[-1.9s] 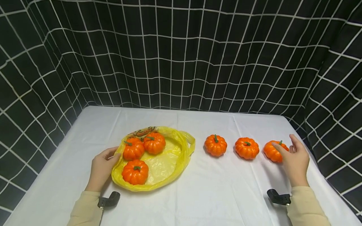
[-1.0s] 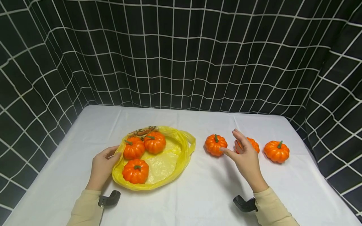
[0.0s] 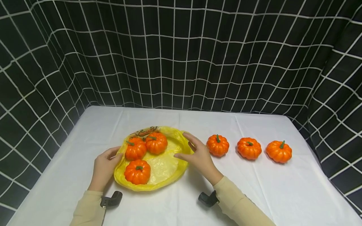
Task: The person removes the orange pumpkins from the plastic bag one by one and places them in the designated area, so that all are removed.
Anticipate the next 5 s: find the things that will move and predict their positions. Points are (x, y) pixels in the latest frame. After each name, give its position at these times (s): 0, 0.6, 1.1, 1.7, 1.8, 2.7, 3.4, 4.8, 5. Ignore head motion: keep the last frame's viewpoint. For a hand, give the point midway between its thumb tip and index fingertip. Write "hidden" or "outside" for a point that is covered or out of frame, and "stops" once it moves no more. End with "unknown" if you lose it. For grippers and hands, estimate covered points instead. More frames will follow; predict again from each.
small orange pumpkin: (157, 143) (157, 143) (157, 143) (156, 142) (156, 141) (163, 145) (197, 159) (223, 175) (224, 175)
right hand: (187, 141) (176, 140) (171, 140) (168, 139) (168, 139) (176, 142) (207, 156) (230, 170) (231, 171)

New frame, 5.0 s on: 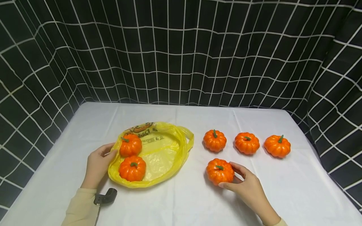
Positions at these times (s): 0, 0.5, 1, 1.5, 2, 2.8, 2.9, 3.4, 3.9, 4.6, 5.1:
right hand: (228, 167) (228, 167) (228, 167) (228, 168) (224, 162) (173, 160) (170, 160) (156, 158) (149, 157) (147, 160) (146, 160)

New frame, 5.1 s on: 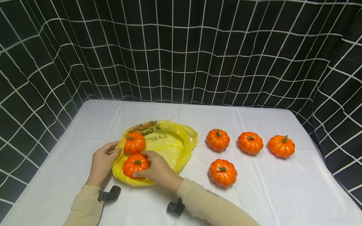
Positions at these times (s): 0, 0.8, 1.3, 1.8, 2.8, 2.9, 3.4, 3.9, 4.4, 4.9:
small orange pumpkin: (136, 166) (140, 165) (159, 155) (180, 150) (236, 151) (241, 153) (253, 160) (258, 168) (257, 170) (257, 171)
right hand: (149, 158) (152, 157) (170, 149) (191, 145) (242, 145) (247, 147) (258, 153) (262, 159) stops

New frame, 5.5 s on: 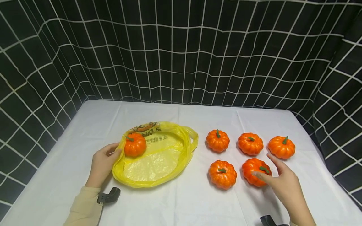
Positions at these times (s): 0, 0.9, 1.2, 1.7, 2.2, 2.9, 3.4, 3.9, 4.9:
small orange pumpkin: (135, 145) (135, 145) (135, 145) (135, 145) (135, 145) (136, 145) (143, 146) (163, 147) (225, 149)
right hand: (260, 157) (170, 146) (161, 142) (151, 138) (147, 138) (148, 138) (157, 140) (176, 142) (236, 146)

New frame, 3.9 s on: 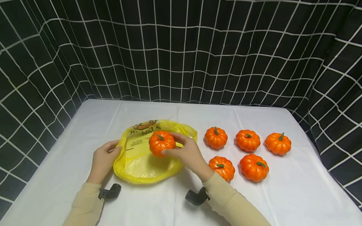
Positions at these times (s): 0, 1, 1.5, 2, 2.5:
small orange pumpkin: (162, 144) (223, 145) (256, 149) (281, 153) (298, 158)
right hand: (175, 139) (234, 142) (264, 145) (288, 151) (303, 153)

